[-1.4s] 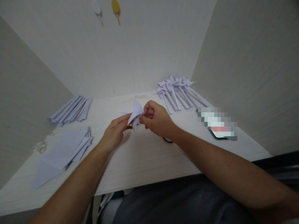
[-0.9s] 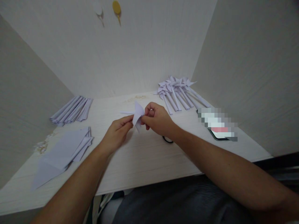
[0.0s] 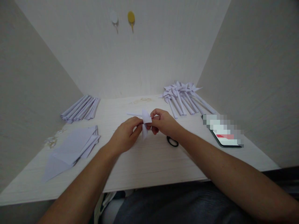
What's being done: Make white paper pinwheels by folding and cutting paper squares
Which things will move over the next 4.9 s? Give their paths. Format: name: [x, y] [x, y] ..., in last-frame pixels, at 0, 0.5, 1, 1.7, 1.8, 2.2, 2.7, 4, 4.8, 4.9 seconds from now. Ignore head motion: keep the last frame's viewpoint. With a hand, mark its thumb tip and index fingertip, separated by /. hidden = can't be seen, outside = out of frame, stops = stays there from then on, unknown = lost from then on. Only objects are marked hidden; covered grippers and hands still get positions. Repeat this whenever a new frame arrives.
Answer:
white paper pinwheel head: [146, 121] [142, 123] [139, 120] [142, 120] [142, 121] [143, 123] [145, 123] [143, 122] [140, 119] [140, 119]
left hand: [142, 126]/[149, 124] [141, 130]/[146, 127] [143, 126]/[144, 128] [145, 124]/[144, 122] [145, 124]/[144, 122] [146, 127]/[147, 125] [148, 130]/[147, 131] [145, 125]/[141, 126] [141, 123]/[140, 125] [140, 123]/[140, 126]
right hand: [145, 125]/[151, 119] [146, 116]/[146, 117] [145, 119]/[149, 118] [144, 117]/[145, 121] [143, 118]/[146, 121] [143, 120]/[143, 124] [145, 123]/[148, 122] [143, 124]/[143, 123] stops

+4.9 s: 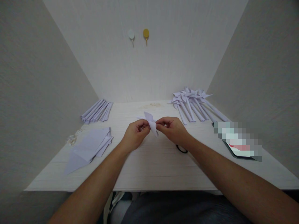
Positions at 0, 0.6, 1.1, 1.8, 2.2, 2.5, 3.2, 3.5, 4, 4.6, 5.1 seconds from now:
white paper pinwheel head: [151, 123] [154, 124] [156, 125] [156, 125] [154, 122] [158, 119] [157, 115] [156, 115] [160, 112] hidden hidden
rolled white paper stick: hidden hidden hidden hidden hidden hidden hidden [106, 99] [111, 129] [121, 162] [129, 161]
left hand: [152, 128]/[151, 130] [151, 128]/[153, 129] [152, 128]/[154, 131] [151, 127]/[151, 127] [140, 123]/[141, 123] [111, 113]/[112, 114] unknown
right hand: [154, 126]/[154, 127] [156, 129]/[156, 130] [157, 130]/[157, 131] [155, 127]/[153, 128] [156, 124]/[154, 125] [157, 122]/[157, 124] [158, 121]/[156, 124] [157, 121]/[158, 124] [154, 116]/[153, 121] [156, 147]/[151, 152] [161, 143]/[155, 151]

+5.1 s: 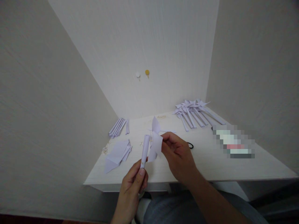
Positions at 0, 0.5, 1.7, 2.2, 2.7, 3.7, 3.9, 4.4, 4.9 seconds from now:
white paper pinwheel head: [156, 139] [153, 141] [159, 105] [203, 96] [202, 98] [201, 102] stops
rolled white paper stick: [145, 152] hidden [166, 124] [208, 109] [208, 112] [208, 116] stops
right hand: [157, 140]/[155, 145] [155, 145]/[154, 150] [173, 139]/[174, 144] [210, 120]/[212, 118] unknown

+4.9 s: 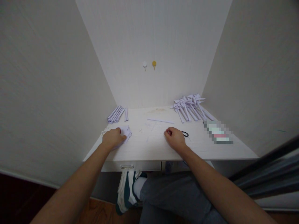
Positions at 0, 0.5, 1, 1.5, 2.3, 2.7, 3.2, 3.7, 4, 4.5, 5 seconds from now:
white paper square: [123, 132] [124, 132] [124, 131] [127, 131] [154, 135] [153, 135] [150, 116] [158, 122] [160, 123] [161, 124] [160, 120]
left hand: [124, 136]/[120, 134] [125, 137]/[120, 133] [123, 133]/[121, 135] [125, 126]/[124, 125] [148, 143]/[147, 138] [147, 133]/[146, 130] [148, 110]/[146, 111] [154, 117]/[154, 118] [156, 119]/[156, 119] [157, 121]/[157, 120] [157, 119]/[154, 118]
right hand: [167, 132]/[166, 134] [166, 133]/[165, 135] [166, 133]/[165, 135] [163, 133]/[163, 128] [162, 138]/[160, 134] [162, 137]/[161, 135] [156, 118]/[155, 117] [161, 118]/[162, 119] [162, 119]/[164, 120] [163, 119]/[165, 121] [163, 116]/[164, 117]

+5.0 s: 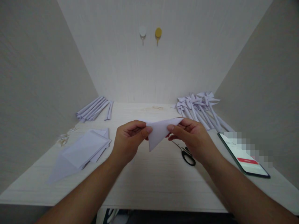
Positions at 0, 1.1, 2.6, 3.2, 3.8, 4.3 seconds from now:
white paper square: [159, 131] [160, 131] [164, 133] [164, 131] [165, 135] [167, 135]
left hand: [153, 129]/[149, 127] [155, 131]/[150, 130] [157, 137]/[154, 134] [155, 135]/[155, 135] [159, 137]/[158, 136] [161, 137]/[160, 138]
right hand: [167, 127]/[167, 127] [167, 125]/[168, 126] [177, 117]/[170, 119] [178, 116]/[170, 118] [168, 121]/[166, 128] [166, 125]/[164, 134]

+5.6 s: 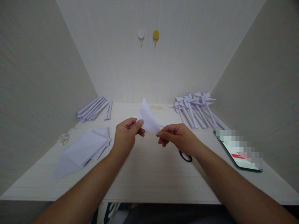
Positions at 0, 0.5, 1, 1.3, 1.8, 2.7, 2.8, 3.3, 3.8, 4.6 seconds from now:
white paper square: [147, 119] [147, 118] [143, 117] [155, 128] [160, 131] [162, 138] [162, 138] [160, 137] [157, 131] [151, 122]
left hand: [145, 121]/[143, 127] [144, 121]/[143, 126] [142, 120]/[140, 124] [154, 129]/[152, 133] [156, 133]/[154, 137] [159, 138]/[155, 143] [158, 138]/[155, 143] [156, 135]/[153, 141] [154, 131]/[152, 136] [148, 124]/[146, 130]
right hand: [156, 133]/[158, 140] [157, 133]/[160, 139] [158, 134]/[161, 136] [157, 133]/[162, 141] [160, 128]/[162, 135] [166, 121]/[166, 130] [166, 121]/[166, 130] [166, 119]/[164, 127] [159, 128]/[164, 138] [157, 133]/[158, 140]

